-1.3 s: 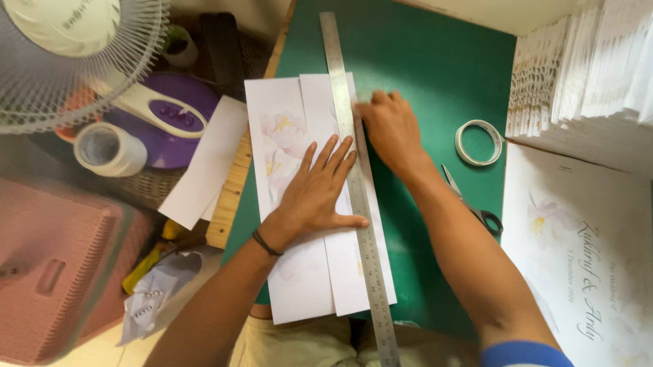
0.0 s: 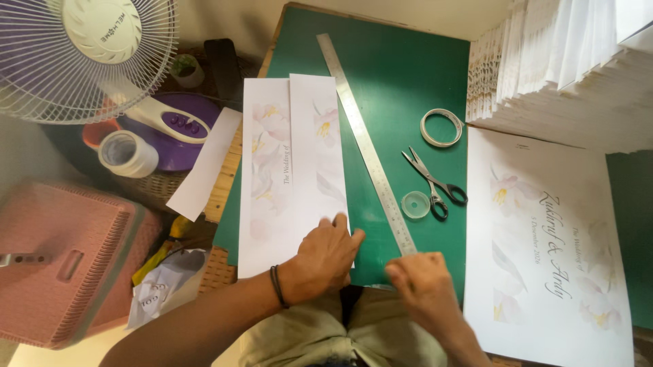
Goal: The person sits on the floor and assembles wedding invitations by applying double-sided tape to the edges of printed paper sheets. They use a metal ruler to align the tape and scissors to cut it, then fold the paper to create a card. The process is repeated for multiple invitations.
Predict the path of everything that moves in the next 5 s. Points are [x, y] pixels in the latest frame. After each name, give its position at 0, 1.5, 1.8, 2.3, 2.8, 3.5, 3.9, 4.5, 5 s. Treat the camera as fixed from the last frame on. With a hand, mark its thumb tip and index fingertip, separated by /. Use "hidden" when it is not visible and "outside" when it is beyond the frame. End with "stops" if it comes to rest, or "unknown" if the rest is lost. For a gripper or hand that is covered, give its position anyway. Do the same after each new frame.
folded floral invitation: [294, 178] [314, 190] [314, 188] [311, 181] [310, 179] [316, 184] [320, 187] [314, 183] [327, 177]
long metal ruler: [375, 168] [350, 182] [349, 180] [350, 172] [350, 167] [353, 175] [353, 173] [353, 169] [394, 151]
left hand: [343, 277]/[349, 239] [341, 119]/[328, 89] [341, 117]/[327, 87] [343, 113]/[328, 83] [347, 113]/[330, 84] [358, 185]/[337, 114] [356, 184]/[340, 112] [357, 183]/[337, 113] [364, 174]/[350, 118]
right hand: [386, 272]/[388, 267] [365, 279]/[371, 250] [364, 278]/[372, 251] [366, 273]/[380, 235] [370, 268]/[379, 238] [440, 260]/[404, 248] [380, 116]/[352, 124] [397, 255]/[387, 224] [448, 272]/[443, 244]

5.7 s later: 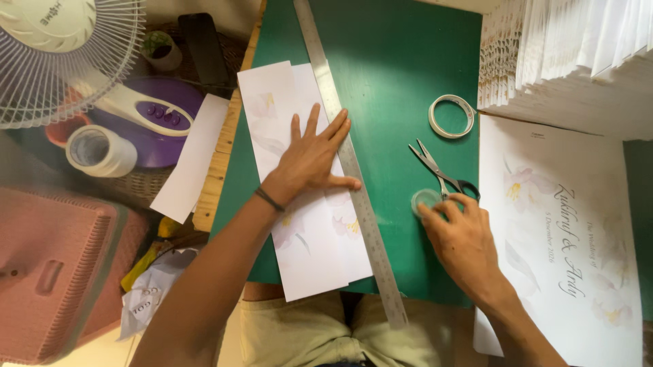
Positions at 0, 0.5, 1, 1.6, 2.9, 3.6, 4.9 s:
folded floral invitation: [306, 179] [312, 179] [314, 176] [312, 182] outside outside hidden
long metal ruler: [348, 159] [344, 170] [345, 170] [383, 195] [416, 194] stops
small round clear plastic lid: [426, 204] hidden hidden [426, 222] stops
bunch of unfolded white-backed invitation sheets: [558, 243] [558, 243] [558, 243] [558, 243] [560, 245] [561, 242] [649, 336]
left hand: [360, 195]/[346, 122] [358, 213]/[336, 131] [357, 214]/[333, 127] [347, 297]/[331, 208] [346, 193]/[344, 159] [345, 193]/[344, 161] [381, 232]/[388, 191]
right hand: [427, 224]/[420, 204] [344, 89]/[338, 94] [375, 217]/[380, 209] [349, 339]/[352, 334] [488, 365]/[470, 329] outside/[475, 336] [499, 325]/[503, 299]

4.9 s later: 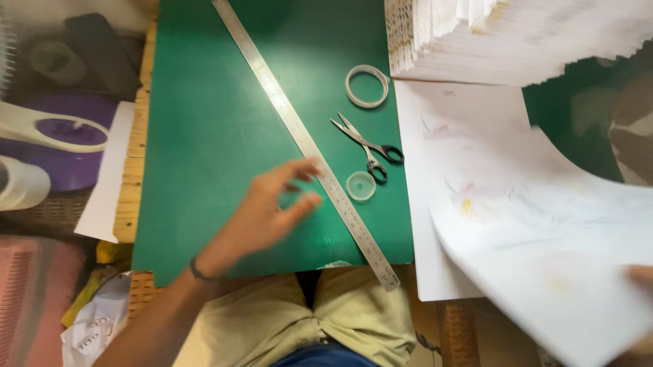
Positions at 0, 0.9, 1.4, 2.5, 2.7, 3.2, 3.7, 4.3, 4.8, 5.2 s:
roll of double-sided tape: [367, 87] [367, 87] [285, 152] [331, 266] [344, 262] [354, 289] [358, 290] [358, 289] [359, 292] [362, 270]
small round clear plastic lid: [360, 186] [383, 130] stops
bunch of unfolded white-backed invitation sheets: [556, 245] [196, 263] [184, 257] [190, 229] [190, 229] [200, 229] [198, 224] [199, 221] stops
left hand: [317, 201]/[318, 161] [66, 283]/[59, 277] [46, 275]/[49, 284] [314, 229]/[323, 226] [303, 159]/[306, 162] [270, 97]/[269, 96] [270, 97]/[264, 92] [269, 91]/[259, 83] [302, 176]/[315, 167] [345, 269]/[349, 244]
right hand: [441, 266]/[439, 242] [385, 133]/[385, 120] [311, 181]/[304, 174] [346, 288]/[343, 286] [354, 292]/[354, 261] [357, 279]/[351, 264] [362, 273]/[356, 264] [360, 272]/[354, 263] [356, 273]/[350, 260] [355, 273]/[357, 258]

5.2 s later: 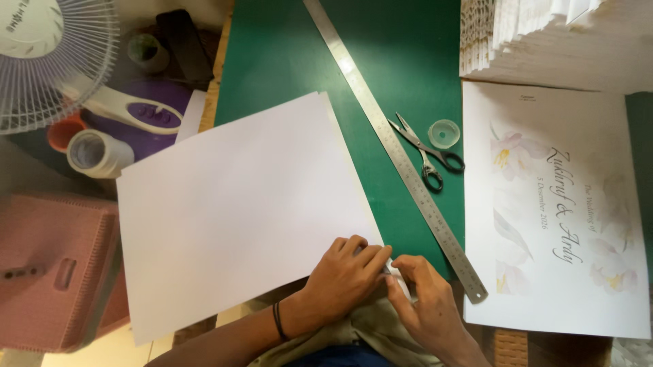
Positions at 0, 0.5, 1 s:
roll of double-sided tape: [398, 281] [391, 248] [391, 239]
black-handled scissors: [425, 151] [420, 155] [431, 203]
bunch of unfolded white-backed invitation sheets: [247, 209] [240, 217] [231, 217]
left hand: [380, 278]/[386, 252] [377, 230]/[365, 240] [373, 224]/[364, 236]
right hand: [390, 284]/[393, 268] [432, 182]/[443, 156] [447, 224]/[425, 192]

